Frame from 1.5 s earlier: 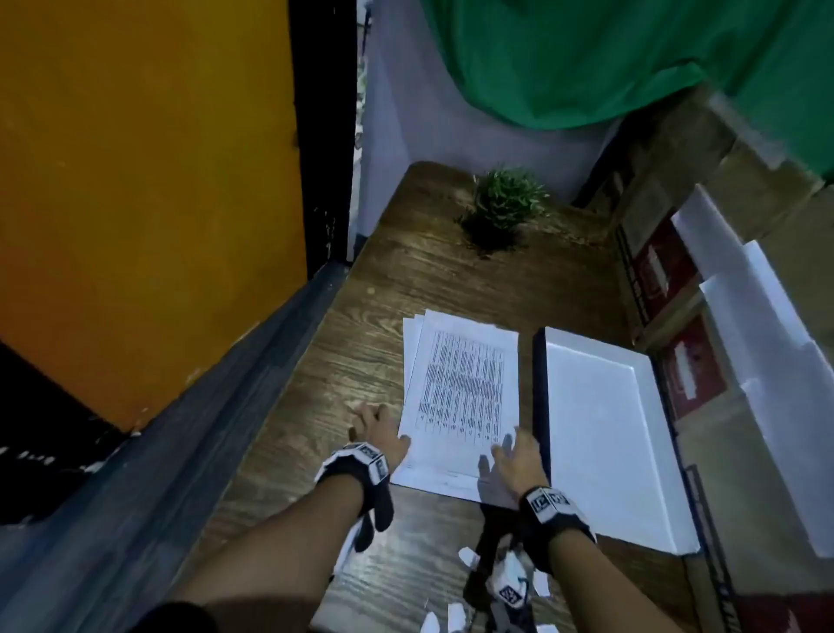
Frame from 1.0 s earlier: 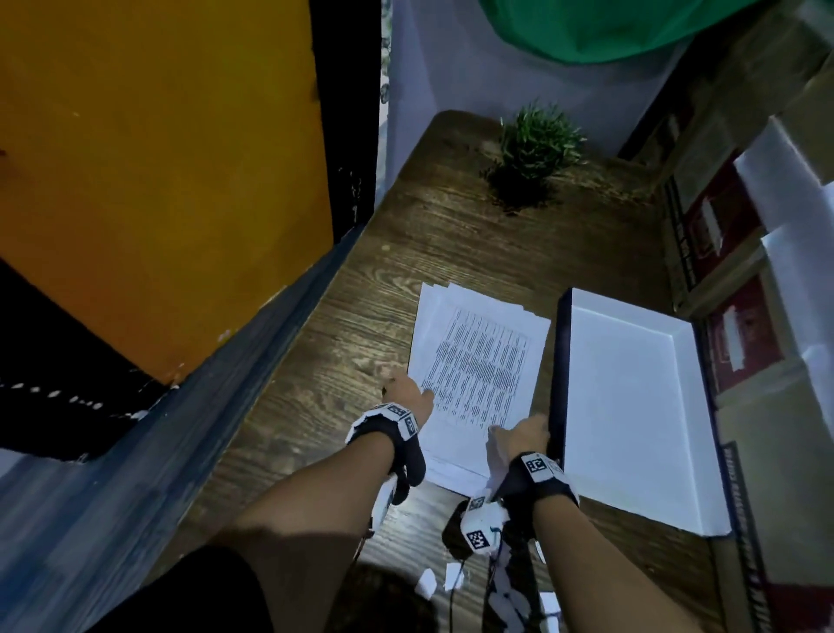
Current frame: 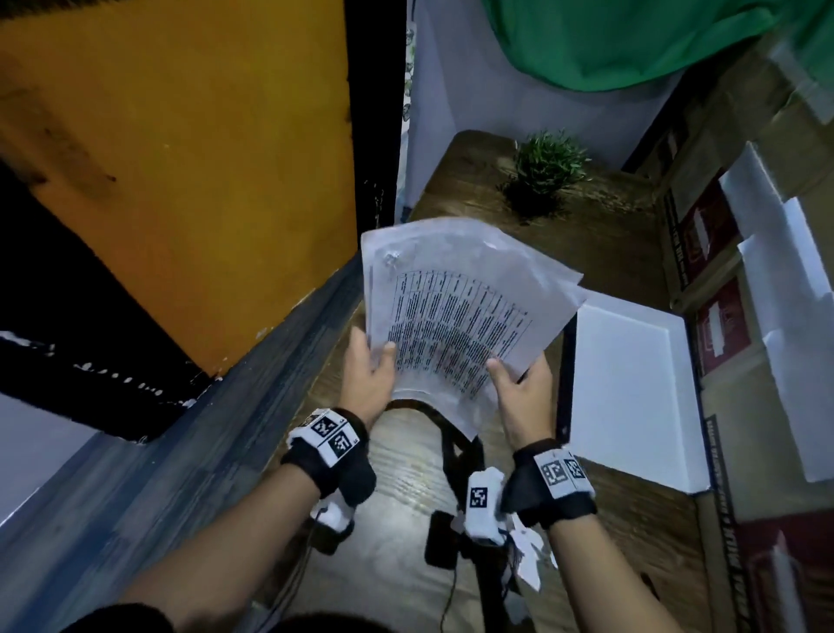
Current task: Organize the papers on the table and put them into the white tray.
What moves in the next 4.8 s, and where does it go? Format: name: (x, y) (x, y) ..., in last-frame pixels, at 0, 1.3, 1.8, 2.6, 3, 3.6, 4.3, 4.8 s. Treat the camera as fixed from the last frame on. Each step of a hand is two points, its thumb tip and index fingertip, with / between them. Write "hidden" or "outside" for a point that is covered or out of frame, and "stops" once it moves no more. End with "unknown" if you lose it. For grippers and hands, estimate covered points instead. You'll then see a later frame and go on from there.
stack of printed papers: (459, 324) (395, 416) (360, 474) (384, 475) (388, 478) (396, 492) (392, 492) (411, 427)
black stapler: hidden (655, 628) (640, 599) (504, 437) (451, 367) (470, 391) (514, 406) (623, 579)
left hand: (392, 341)/(390, 325) (363, 353)/(369, 330) (333, 419)/(337, 391) (368, 413)/(378, 387) (384, 419)/(397, 384) (408, 428)/(420, 396) (389, 429)/(402, 397) (384, 388)/(400, 366)
right hand: (490, 361)/(503, 333) (469, 453)/(466, 433) (627, 617)/(663, 604) (495, 403)/(509, 408) (454, 329)/(467, 336) (468, 337)/(472, 349) (505, 369)/(524, 379) (617, 584)/(644, 577)

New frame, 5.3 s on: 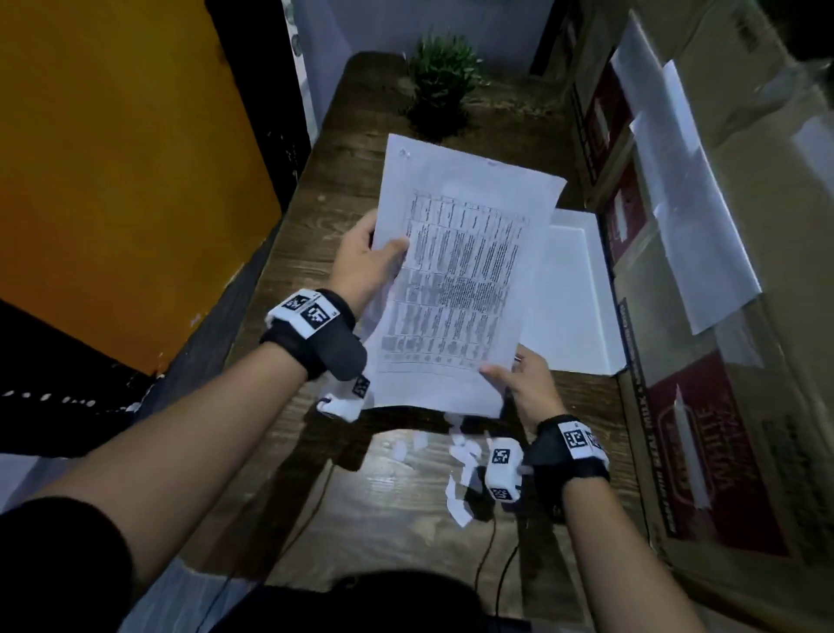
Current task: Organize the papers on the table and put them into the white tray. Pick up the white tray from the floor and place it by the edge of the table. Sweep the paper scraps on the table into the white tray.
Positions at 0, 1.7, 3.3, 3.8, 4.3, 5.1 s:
stack of printed papers: (456, 277) (545, 285) stops
white paper scraps: (459, 461) (459, 461) (459, 461) (457, 445) (467, 449) (425, 445)

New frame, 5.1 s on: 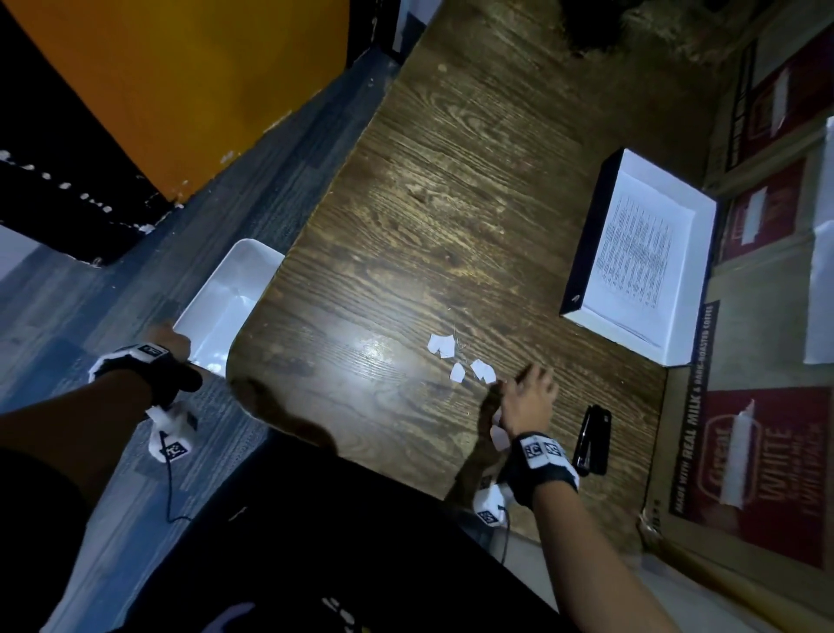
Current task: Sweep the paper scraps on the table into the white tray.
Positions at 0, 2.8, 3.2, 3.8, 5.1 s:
white plastic tray: (228, 304) (239, 296) stops
white paper scraps: (472, 369) (407, 334) (409, 354) (355, 305) (347, 308)
left hand: (177, 346)/(171, 343) (190, 329)/(189, 322) (193, 332)/(193, 318) (192, 336)/(197, 330) (182, 331)/(204, 316)
right hand: (512, 381)/(536, 369) (410, 326)/(447, 320) (429, 362)/(466, 357) (349, 324)/(382, 308) (446, 332)/(458, 311)

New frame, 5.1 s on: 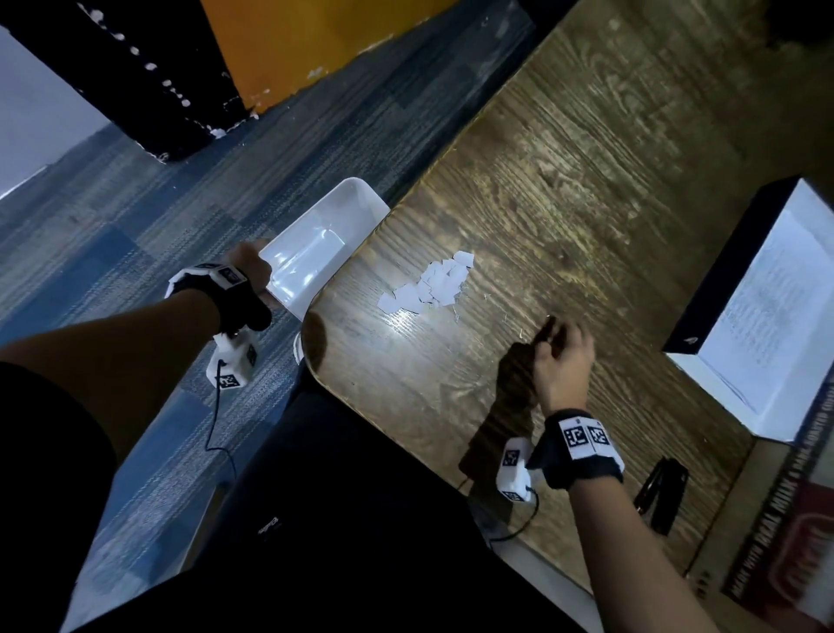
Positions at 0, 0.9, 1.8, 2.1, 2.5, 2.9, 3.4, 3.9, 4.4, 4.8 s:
white paper scraps: (433, 285) (433, 285) (399, 296) (400, 308) (390, 291) (372, 299) (357, 269) (359, 266) (359, 260) (299, 262)
left hand: (258, 266)/(282, 254) (262, 267)/(263, 264) unknown
right hand: (543, 342)/(559, 321) (565, 330)/(601, 327) (409, 283)/(447, 254) (461, 326)/(501, 306) (393, 293)/(438, 284) (425, 310)/(411, 294) (370, 286)/(354, 298) (433, 307)/(468, 282) (348, 279)/(394, 263) (298, 267)/(329, 232)

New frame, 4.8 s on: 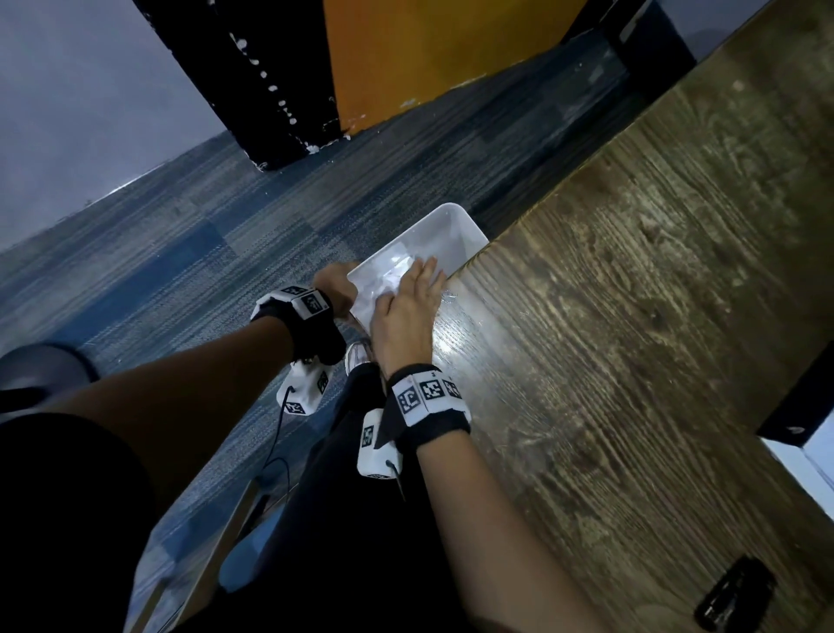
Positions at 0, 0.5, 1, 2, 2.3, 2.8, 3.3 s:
left hand: (359, 293)/(370, 297) (342, 294)/(369, 284) (350, 291)/(360, 272) (346, 282)/(359, 263) (342, 285)/(352, 270) (346, 292)/(359, 288) (335, 280)/(357, 270)
right hand: (392, 291)/(425, 261) (484, 300)/(530, 300) (440, 295)/(438, 278) (517, 297)/(522, 271) (425, 342)/(474, 325) (378, 309)/(376, 302) (458, 312)/(470, 286)

